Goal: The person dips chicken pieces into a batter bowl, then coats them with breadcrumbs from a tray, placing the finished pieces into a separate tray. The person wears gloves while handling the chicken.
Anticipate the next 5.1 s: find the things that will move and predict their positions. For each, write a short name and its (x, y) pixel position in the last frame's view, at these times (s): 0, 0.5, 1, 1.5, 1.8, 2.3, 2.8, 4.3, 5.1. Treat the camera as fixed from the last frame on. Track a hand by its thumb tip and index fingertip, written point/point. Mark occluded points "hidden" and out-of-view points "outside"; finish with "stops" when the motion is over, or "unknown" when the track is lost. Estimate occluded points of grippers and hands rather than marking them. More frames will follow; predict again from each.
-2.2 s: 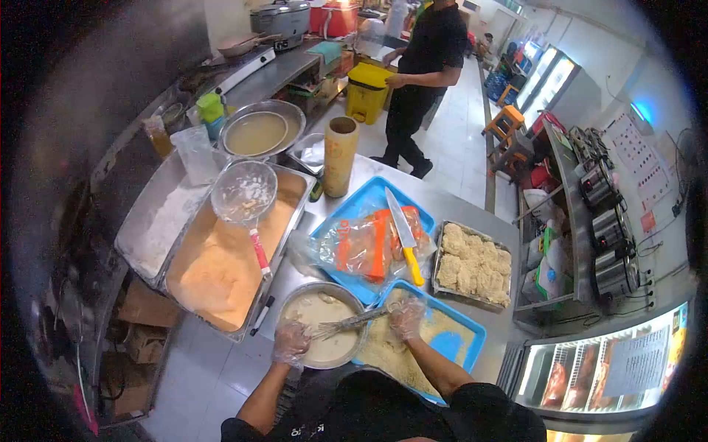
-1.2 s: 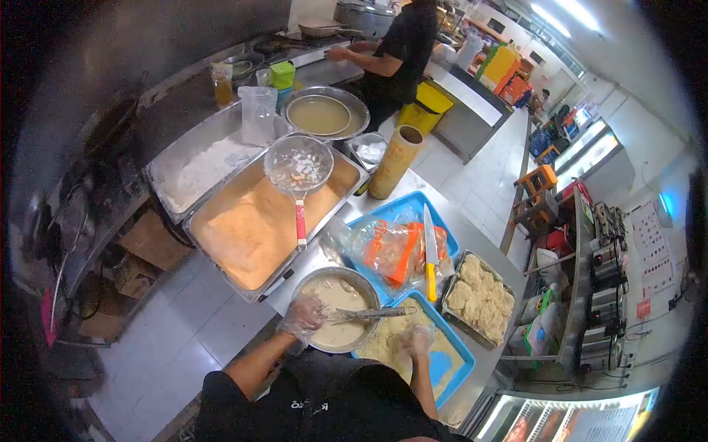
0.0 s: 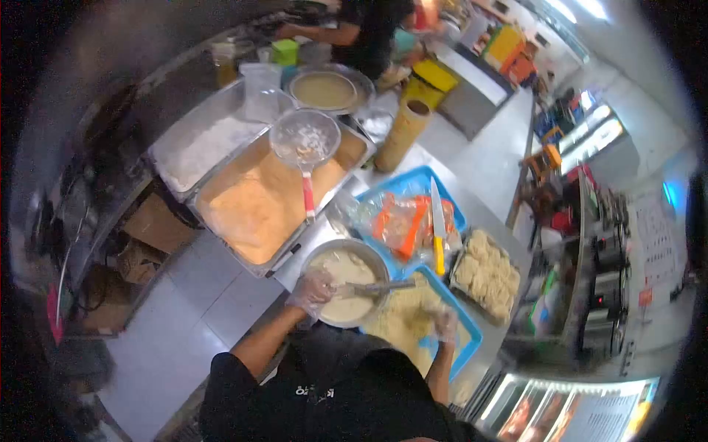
chicken piece: (414, 320) (414, 320) (408, 307) (415, 310) (416, 315) (432, 307) (415, 299) (420, 303) (439, 314)
right hand: (435, 313)/(435, 309) (410, 331)/(421, 332) (414, 316)/(415, 322) (416, 300)/(427, 292) (416, 312)/(420, 315) (444, 304)/(434, 303) (428, 292)/(424, 294) (433, 299)/(428, 300) (442, 317)/(447, 312)

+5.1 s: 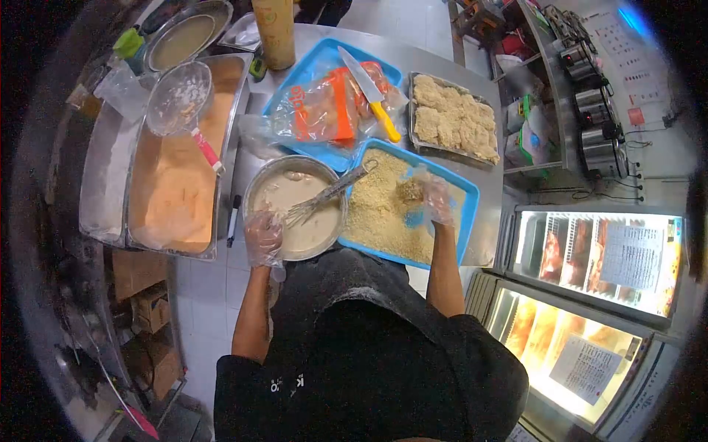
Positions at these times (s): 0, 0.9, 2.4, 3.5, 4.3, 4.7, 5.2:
metal whisk: (327, 194) (327, 194) (323, 198) (312, 204) (322, 203) (335, 201) (339, 204)
chicken piece: (412, 191) (395, 199) hidden hidden hidden hidden hidden
chicken piece: hidden hidden (271, 220) (257, 228) (272, 226) (275, 221) (281, 210)
left hand: (279, 225)/(273, 218) (272, 227)/(268, 220) (271, 226)/(263, 214) (242, 223)/(241, 210) (277, 229)/(268, 226) (260, 221)/(250, 218) (266, 219)/(262, 215)
right hand: (420, 190)/(423, 181) (407, 196)/(397, 188) (367, 162)/(357, 154) (350, 181)/(343, 182) (363, 188)/(359, 183) (374, 186)/(371, 182) (380, 188)/(372, 187)

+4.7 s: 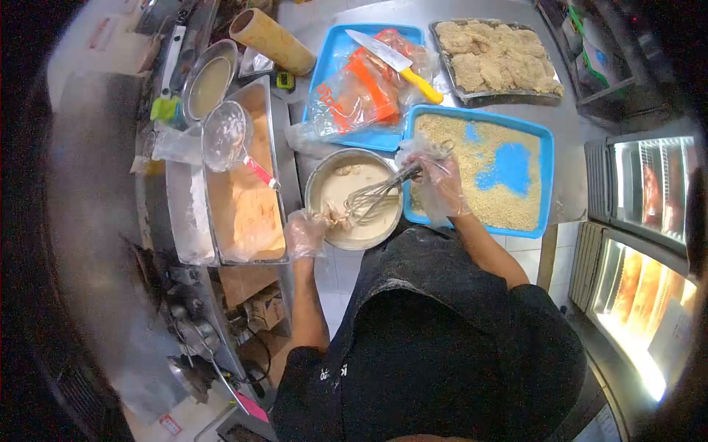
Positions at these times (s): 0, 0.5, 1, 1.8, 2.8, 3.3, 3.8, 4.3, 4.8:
metal whisk: (389, 183) (392, 187) (389, 188) (404, 176) (392, 179) (401, 184) (379, 175) stops
chicken piece: (336, 217) (337, 204) (349, 205) (321, 199) (329, 216) (321, 215) (326, 214) (325, 215) (323, 221)
left hand: (322, 220)/(313, 220) (322, 219)/(319, 216) (350, 218)/(339, 212) (310, 208)/(309, 202) (331, 218)/(335, 211) (315, 213)/(315, 206) (314, 215)/(313, 208) (315, 222)/(317, 211) (320, 221)/(318, 212)
right hand: (418, 161)/(415, 157) (421, 162)/(414, 163) (425, 166)/(417, 164) (439, 163)/(433, 152) (418, 166)/(416, 152) (426, 161)/(423, 152) (547, 189)/(550, 180) (548, 186)/(547, 182) (498, 173)/(497, 169)

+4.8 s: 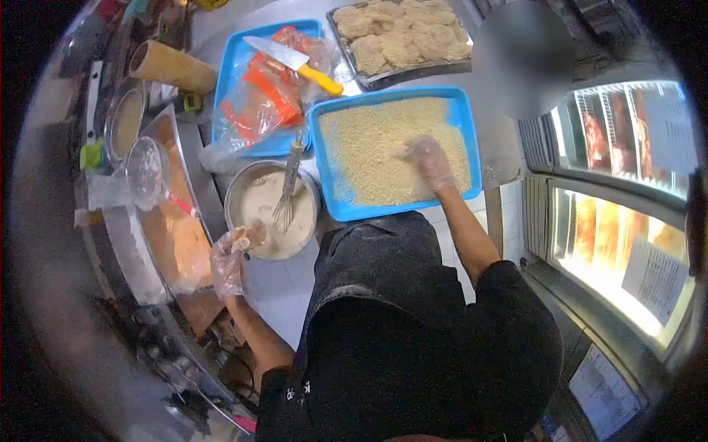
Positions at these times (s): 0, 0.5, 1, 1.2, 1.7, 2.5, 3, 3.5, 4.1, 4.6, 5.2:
chicken piece: (252, 234) (263, 236) (267, 238) (272, 238) (375, 168) (375, 168) (375, 168) hidden hidden hidden (379, 139)
left hand: (241, 242)/(238, 233) (253, 250)/(248, 239) (258, 256)/(254, 248) (274, 248)/(270, 238) (318, 209)/(323, 199) (273, 224)/(266, 224) (278, 227)/(269, 226) (280, 232)/(269, 226) (274, 227)/(271, 225) stops
right hand: (414, 151)/(412, 148) (418, 135)/(417, 131) (336, 108)/(330, 103) (392, 113)/(388, 109) (453, 147)/(457, 135) (375, 167)/(388, 129) (390, 163)/(391, 136) (372, 157)/(369, 133) (349, 160)/(358, 125) (352, 155)/(365, 144) (376, 144)/(376, 133)

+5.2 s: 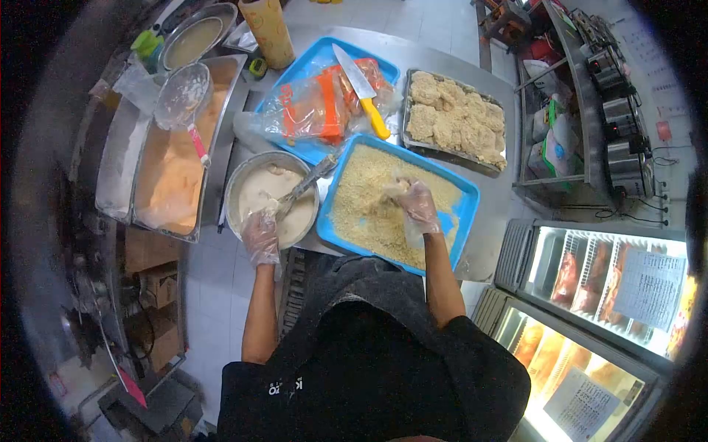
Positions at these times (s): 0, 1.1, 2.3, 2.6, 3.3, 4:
right hand: (391, 196)/(395, 188) (397, 199)/(412, 181) (363, 184)/(378, 156) (356, 190)/(365, 187) (352, 181)/(369, 149) (364, 183)/(379, 155)

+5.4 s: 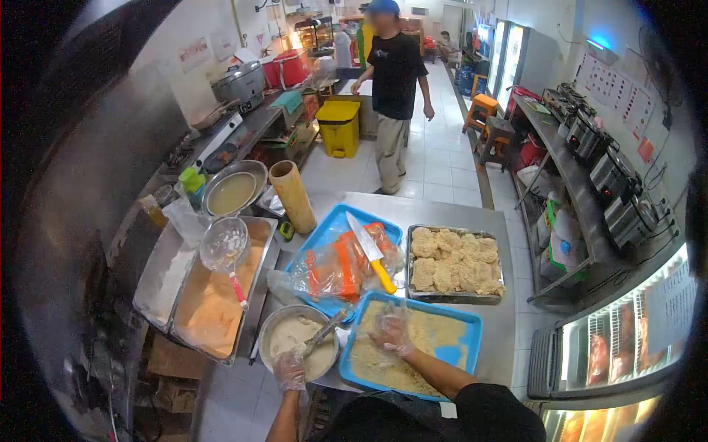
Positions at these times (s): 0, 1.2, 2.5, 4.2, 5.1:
right hand: (371, 334)/(379, 317) (349, 355)/(353, 330) (355, 349)/(363, 326) (376, 330)/(387, 319) (395, 343)/(409, 338)

